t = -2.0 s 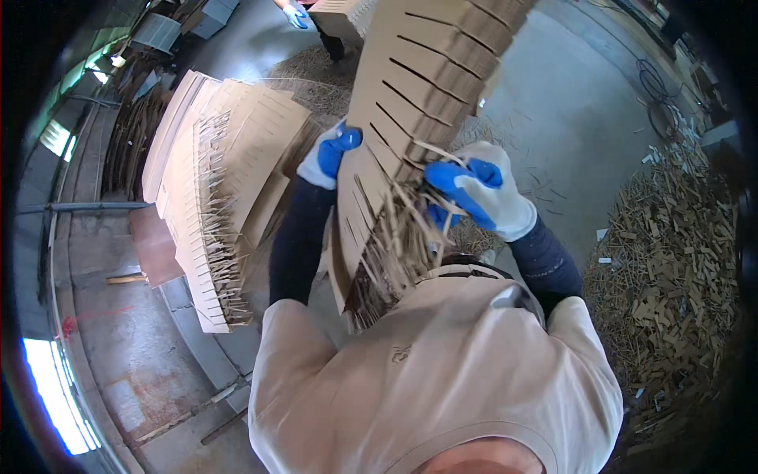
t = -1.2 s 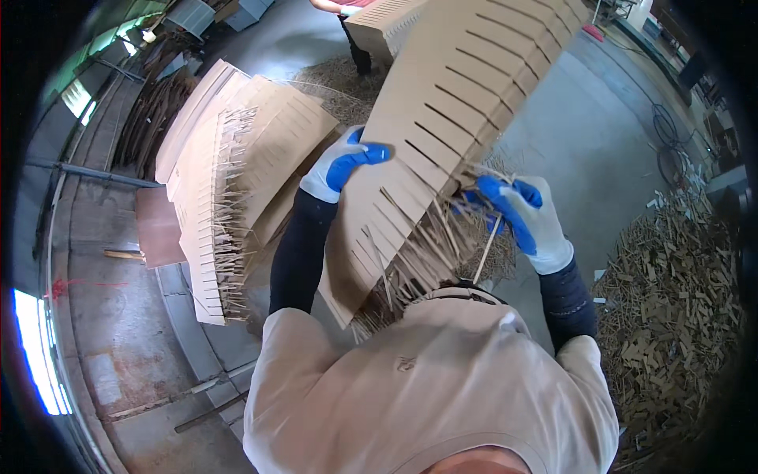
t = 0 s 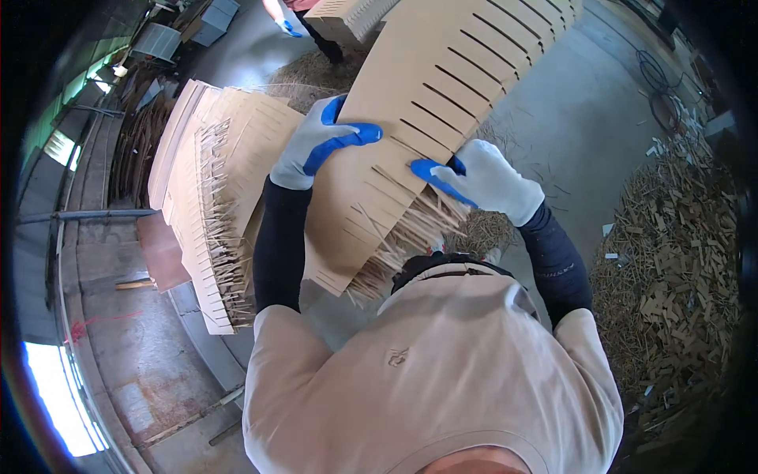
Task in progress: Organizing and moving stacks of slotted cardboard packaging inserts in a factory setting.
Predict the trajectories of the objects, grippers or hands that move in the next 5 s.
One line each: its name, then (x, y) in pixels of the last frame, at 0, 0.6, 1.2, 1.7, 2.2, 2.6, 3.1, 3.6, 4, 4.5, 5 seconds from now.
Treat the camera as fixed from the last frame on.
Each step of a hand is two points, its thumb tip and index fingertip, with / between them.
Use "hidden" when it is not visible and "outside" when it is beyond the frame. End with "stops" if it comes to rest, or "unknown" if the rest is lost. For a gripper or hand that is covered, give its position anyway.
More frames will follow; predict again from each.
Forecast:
stack of slotted cardboard inserts: (409, 130) (381, 127) (352, 111) (395, 118) (341, 127) (407, 133) (436, 150) (442, 148) (338, 167) (142, 161) (148, 159)
left hand: (368, 128)/(377, 103) (367, 125)/(382, 105) (326, 113)/(328, 89) (329, 125)/(339, 96) (310, 118)/(317, 99) (379, 119)/(384, 97) (363, 135)/(387, 100) (382, 137)/(423, 116) (304, 137)/(309, 116) (105, 137)/(94, 121) (123, 161)/(112, 153)
right hand: (434, 177)/(453, 167) (407, 217)/(414, 212) (495, 154)/(502, 132) (442, 179)/(447, 168) (490, 181)/(489, 163) (449, 189)/(444, 156) (440, 239)/(416, 205) (429, 247)/(411, 220) (395, 181)/(387, 166) (131, 122)/(125, 99) (136, 134)/(132, 117)

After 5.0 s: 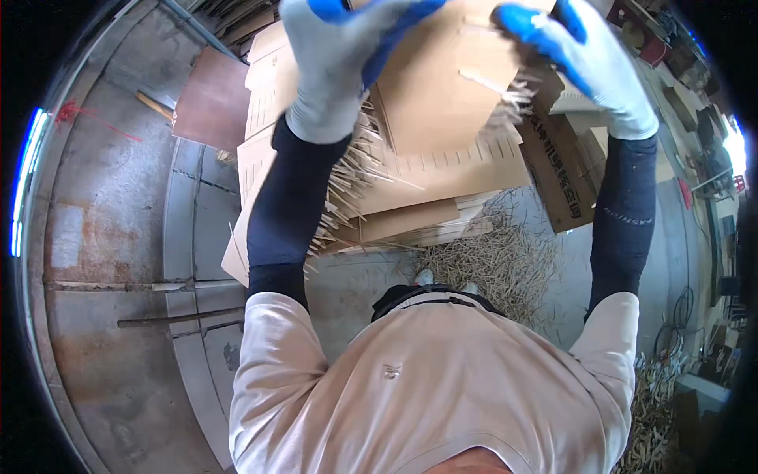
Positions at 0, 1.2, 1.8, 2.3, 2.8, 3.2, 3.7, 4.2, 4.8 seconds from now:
stack of slotted cardboard inserts: (444, 59) (420, 62) (434, 16) outside outside outside outside outside outside
left hand: (418, 7)/outside (427, 145)/(384, 112) (425, 73)/(359, 27) (426, 64)/(374, 23) (424, 49)/(393, 13) (432, 62)/(397, 19) (436, 60)/(401, 16) (439, 59)/(394, 14) (465, 57)/(402, 14)
right hand: (499, 23)/outside (448, 47)/outside (459, 45)/outside (451, 40)/outside (472, 17)/outside unknown

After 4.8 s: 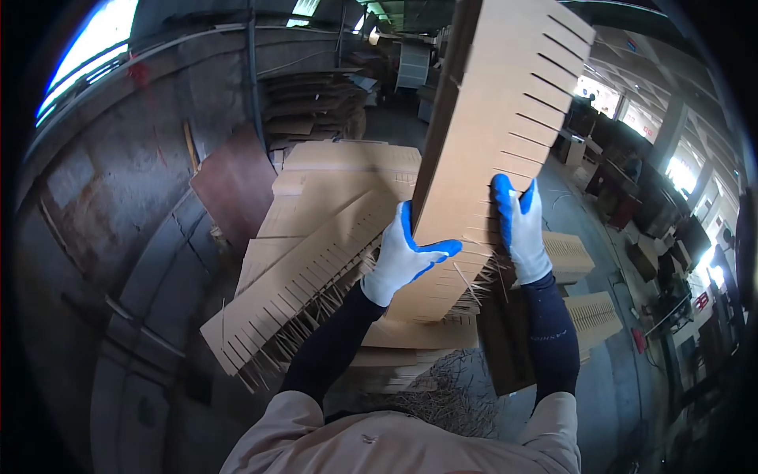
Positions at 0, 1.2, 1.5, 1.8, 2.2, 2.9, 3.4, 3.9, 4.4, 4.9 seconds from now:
stack of slotted cardboard inserts: (480, 160) (455, 217) (438, 210) (434, 215) (433, 209) (439, 202) (447, 220) (456, 211) (435, 211) (413, 198)
handful of cardboard waste strips: hidden hidden hidden hidden hidden hidden hidden hidden (471, 269) (533, 252)
left hand: (457, 246)/(427, 202) (419, 247)/(419, 206) (404, 244)/(406, 207) (398, 238)/(397, 204) (390, 242)/(390, 210) (411, 230)/(412, 199) (429, 232)/(423, 196) (400, 246)/(412, 205) (395, 234)/(395, 208) (388, 218)/(387, 189)
right hand: (501, 177)/(504, 163) (475, 259)/(505, 241) (473, 264)/(510, 256) (474, 278)/(459, 243) (469, 282)/(443, 253) (492, 235)/(498, 229) (495, 226)/(519, 233) (475, 280)/(474, 277) (464, 263)/(468, 247) (548, 264)/(559, 279)

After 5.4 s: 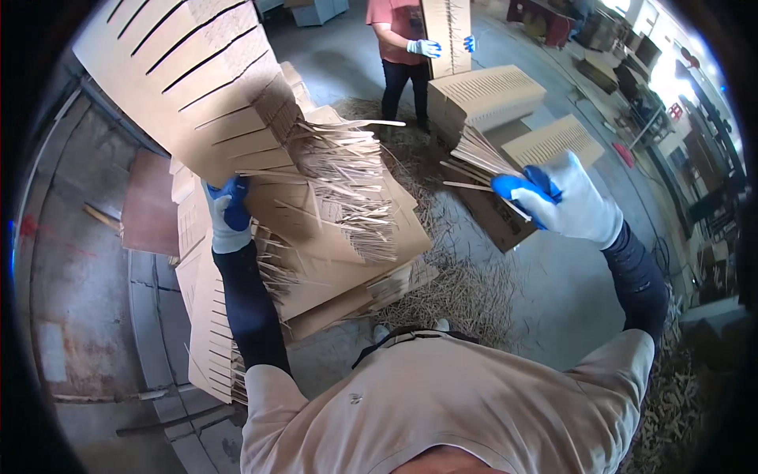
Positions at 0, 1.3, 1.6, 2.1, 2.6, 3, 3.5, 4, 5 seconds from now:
stack of slotted cardboard inserts: (237, 130) (294, 130) (281, 146) (263, 140) (297, 122) (323, 108) (302, 125) (283, 135) (269, 138)
left hand: (227, 187)/(218, 148) (278, 174)/(267, 127) (280, 165)/(270, 126) (258, 163)/(253, 130) (276, 149)/(271, 109) (293, 131)/(284, 91) (267, 159)/(266, 106) (260, 145)/(266, 112) unknown
right hand: (513, 196)/(531, 194) (345, 191)/(372, 188) (349, 209)/(342, 201) (464, 191)/(481, 182) (370, 140)/(398, 118) (396, 103)/(418, 102) (379, 126)/(395, 128) (368, 161)/(388, 160) (423, 146)/(411, 105)

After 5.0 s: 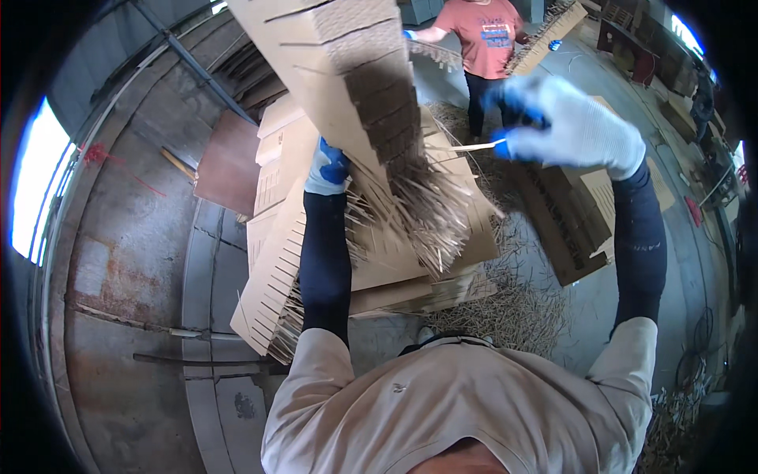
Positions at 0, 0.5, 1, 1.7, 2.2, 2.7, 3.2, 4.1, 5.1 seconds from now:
stack of slotted cardboard inserts: (370, 123) (364, 122) (378, 119) (391, 115) (400, 127) (343, 131) (401, 115) (400, 126) (400, 126)
right hand: (507, 155)/(500, 117) (443, 142)/(454, 126) (438, 169)/(446, 157) (432, 172)/(477, 119) (435, 196)/(449, 176) (550, 234)/(581, 220) (459, 175)/(479, 104) (445, 191)/(478, 172) (476, 189)/(511, 179)

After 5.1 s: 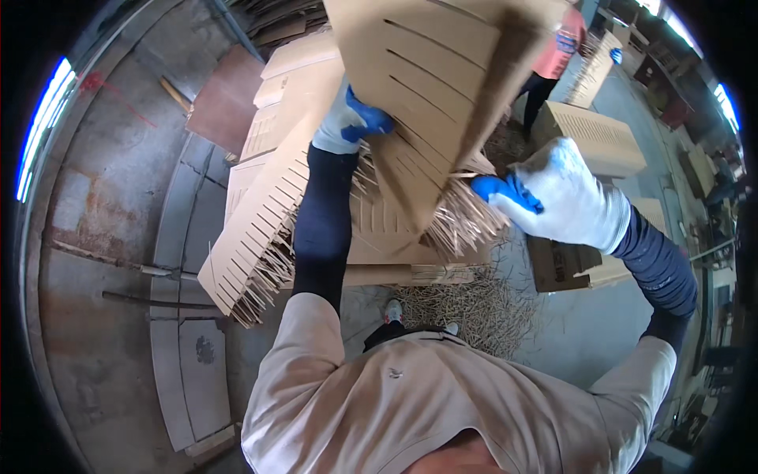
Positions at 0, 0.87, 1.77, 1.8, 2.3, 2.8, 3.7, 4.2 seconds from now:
stack of slotted cardboard inserts: (426, 101) (430, 98) (444, 109) (452, 110) (355, 93) (438, 108) (397, 111) (417, 113)
left hand: (383, 108)/(381, 67) (383, 124)/(395, 66) (382, 97)/(385, 72) (385, 97)/(388, 72) (336, 94)/(336, 67) (387, 117)/(398, 58) (352, 84)/(359, 62) (378, 114)/(382, 66)
right hand: (497, 200)/(537, 199) (477, 203)/(514, 149) (475, 206)/(474, 193) (478, 203)/(487, 191) (544, 290)/(577, 286) (466, 203)/(513, 161) (528, 279)/(547, 272) (463, 256)/(511, 164)

